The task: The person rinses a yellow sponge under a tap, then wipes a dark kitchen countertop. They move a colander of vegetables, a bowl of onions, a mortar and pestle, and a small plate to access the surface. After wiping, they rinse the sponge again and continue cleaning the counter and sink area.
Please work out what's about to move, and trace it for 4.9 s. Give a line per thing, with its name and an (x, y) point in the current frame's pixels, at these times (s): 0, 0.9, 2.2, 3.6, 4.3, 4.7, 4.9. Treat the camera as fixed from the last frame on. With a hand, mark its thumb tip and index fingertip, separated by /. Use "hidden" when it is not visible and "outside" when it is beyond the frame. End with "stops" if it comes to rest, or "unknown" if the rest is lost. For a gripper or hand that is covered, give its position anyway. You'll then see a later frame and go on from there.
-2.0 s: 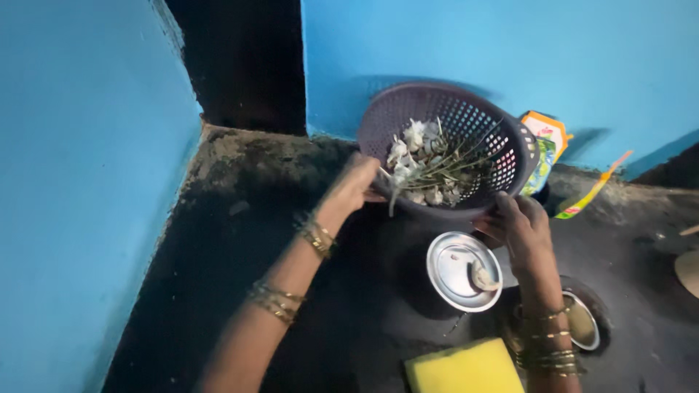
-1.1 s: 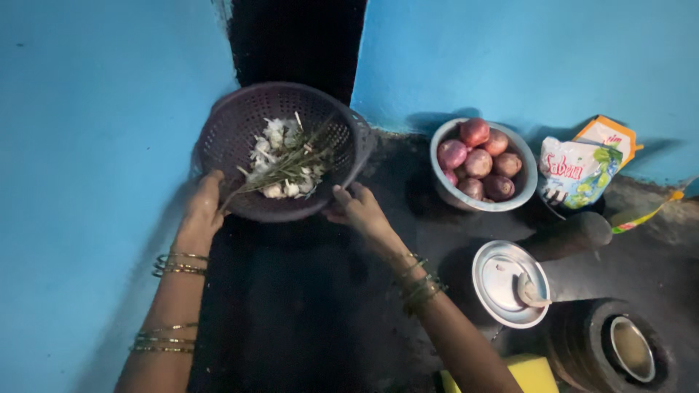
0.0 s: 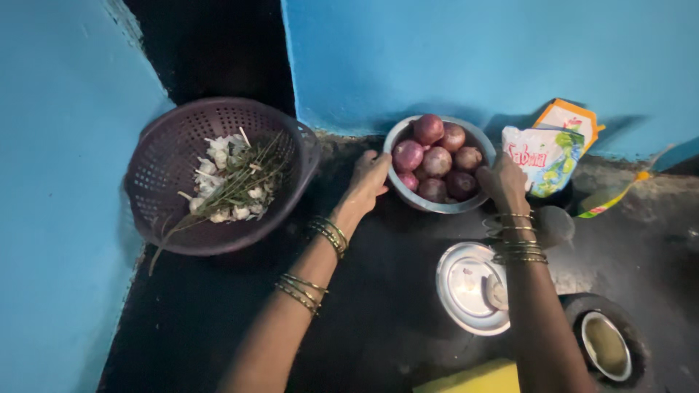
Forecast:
steel bowl of onions: (439, 164) (297, 292) (183, 317) stops
dark stone pestle: (549, 227) (549, 227) (534, 217) (574, 261) (661, 258) (673, 247) (656, 239)
stone mortar with steel cup inside: (598, 343) (598, 343) (598, 343) (573, 346) (670, 342) (681, 333) (672, 329)
left hand: (387, 154)/(381, 153) (236, 290)/(236, 303) (536, 247)/(524, 196) (580, 287)/(570, 240) (664, 282)/(649, 237) (681, 274)/(658, 226) (664, 273)/(634, 225)
right hand: (484, 170)/(493, 161) (357, 298)/(370, 274) (539, 244)/(537, 196) (622, 357)/(608, 314) outside outside outside

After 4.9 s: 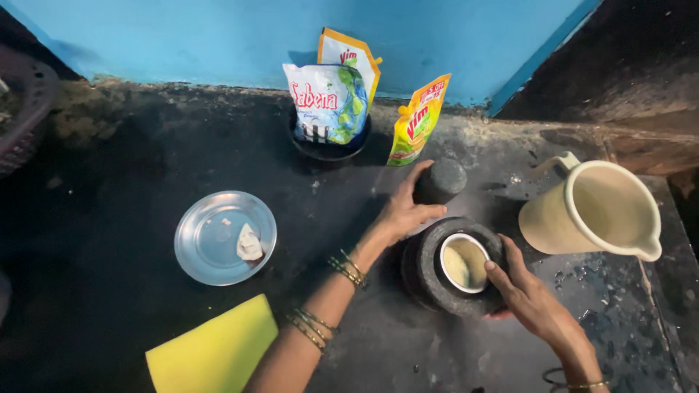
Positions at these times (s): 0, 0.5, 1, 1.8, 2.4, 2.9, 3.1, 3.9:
dark stone pestle: (440, 181) (432, 177) (428, 188) stops
small steel plate with coconut piece: (225, 238) (225, 238) (225, 238) (339, 215) (348, 208) stops
yellow sponge: (212, 349) (212, 349) (212, 349) (212, 349) (164, 254) (134, 112) (140, 92) (248, 119)
left hand: (442, 214)/(431, 169) (437, 208)/(419, 157) (213, 198)/(202, 178) (304, 203)/(298, 187) (180, 217)/(187, 191) (165, 114)/(128, 90) (166, 86)/(134, 70) (283, 128)/(268, 107)
right hand: (490, 266)/(507, 244) (460, 234)/(476, 198) (278, 255)/(277, 230) (334, 280)/(358, 252) (193, 264)/(179, 237) (173, 155)/(170, 132) (185, 141)/(179, 121) (267, 136)/(273, 112)

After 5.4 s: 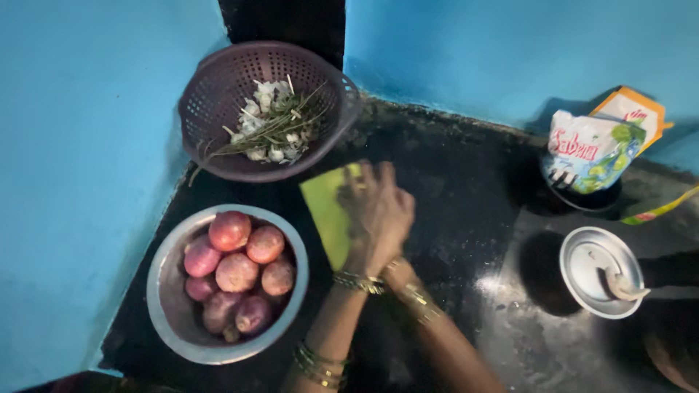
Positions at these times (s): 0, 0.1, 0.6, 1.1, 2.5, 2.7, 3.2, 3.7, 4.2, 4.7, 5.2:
yellow sponge: (341, 213) (340, 205) (339, 217) (390, 375) (505, 358) outside outside outside outside outside (496, 364)
left hand: (401, 190)/(383, 168) (372, 195)/(348, 183) (372, 208)/(352, 191) outside/(411, 356) (538, 358)/(525, 318) outside/(530, 362) outside/(521, 381) outside/(520, 368) outside (585, 391)/(587, 355) outside/(539, 361)
right hand: (348, 240)/(361, 206) (324, 255)/(329, 222) (335, 299)/(336, 269) outside/(370, 376) (488, 343)/(510, 320) outside/(495, 373) outside/(532, 385) outside/(509, 383) outside outside/(627, 375) outside/(498, 358)

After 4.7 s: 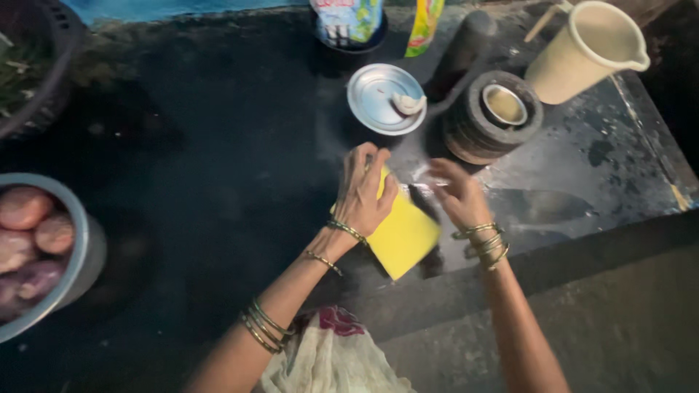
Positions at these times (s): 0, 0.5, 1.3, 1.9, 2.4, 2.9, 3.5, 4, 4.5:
stone mortar with steel cup inside: (493, 116) (493, 116) (493, 116) (493, 116) (493, 116) (493, 116) (502, 117) (501, 131) (419, 180)
yellow sponge: (393, 224) (358, 206) (324, 94) (400, 199) (529, 194) (564, 187) (590, 167) stops
left hand: (392, 178)/(385, 149) (370, 209)/(363, 176) (340, 77)/(321, 51) (438, 200)/(402, 163) (572, 201)/(539, 164) (528, 153)/(534, 146) (482, 108)/(453, 97) (473, 134)/(443, 118) (370, 180)/(351, 163)
right hand: (430, 184)/(433, 159) (336, 238)/(344, 195) (314, 93)/(317, 73) (393, 214)/(388, 186) (533, 204)/(535, 172) (553, 146)/(559, 125) (528, 86)/(508, 90) (527, 105)/(506, 106) (446, 188)/(439, 140)

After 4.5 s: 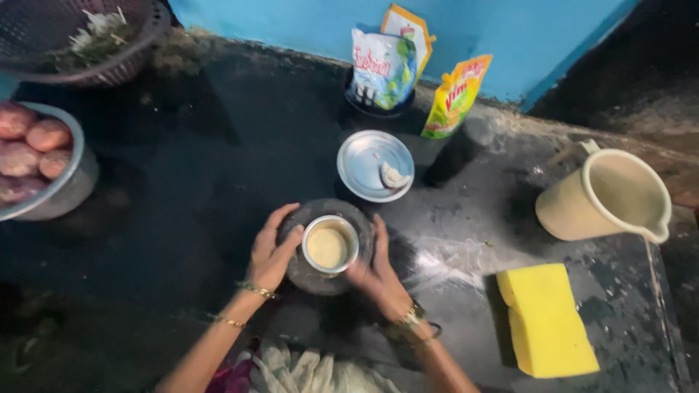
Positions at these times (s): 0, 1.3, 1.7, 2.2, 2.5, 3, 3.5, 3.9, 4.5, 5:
dark stone pestle: (461, 148) (461, 148) (461, 148) (461, 148) (461, 148) (461, 148) (461, 148) (461, 148) (483, 141) (306, 99)
stone mortar with steel cup inside: (327, 247) (226, 41) (212, 24) stops
small steel plate with coconut piece: (375, 166) (375, 166) (375, 166) (389, 163) (355, 148) (299, 85) (301, 68) (290, 59) stops
left hand: (299, 229)/(294, 208) (236, 64)/(213, 66) (328, 147)/(326, 139) (375, 166)/(371, 161) (335, 151)/(335, 140) (279, 95)/(280, 87) (283, 78)/(284, 82) (372, 153)/(365, 132) (481, 173)/(476, 135) (337, 135)/(310, 101)
right hand: (350, 264)/(379, 219) (242, 84)/(276, 34) (408, 142)/(406, 118) (435, 189)/(433, 182) (401, 173)/(400, 164) (346, 104)/(343, 99) (349, 93)/(350, 88) (415, 157)/(425, 145) (461, 164)/(496, 150) (322, 142)/(338, 113)

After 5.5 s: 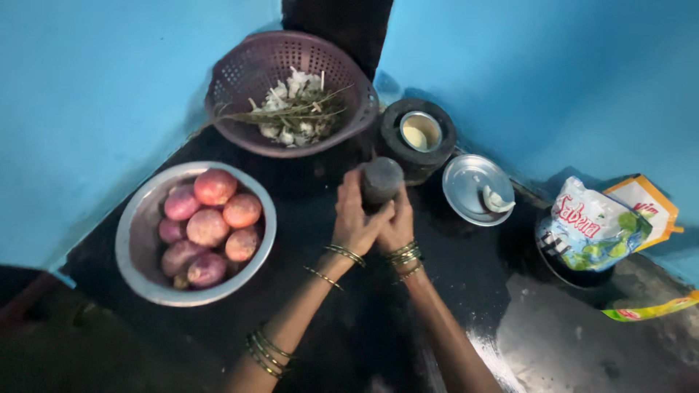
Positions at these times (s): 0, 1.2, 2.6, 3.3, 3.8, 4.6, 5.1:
black bowl holding Sabena and Vim packets: (592, 229) (592, 229) (598, 238) (667, 282) (682, 281) outside outside
yellow Vim pouch: (652, 310) (652, 310) (668, 289) outside outside outside outside
left hand: (393, 206)/(363, 166) (401, 215)/(365, 182) (541, 271)/(511, 232) (620, 321)/(565, 284) (633, 320)/(581, 282) outside/(698, 298) (695, 340)/(676, 319)
right hand: (369, 203)/(384, 173) (431, 254)/(442, 219) outside outside outside outside outside

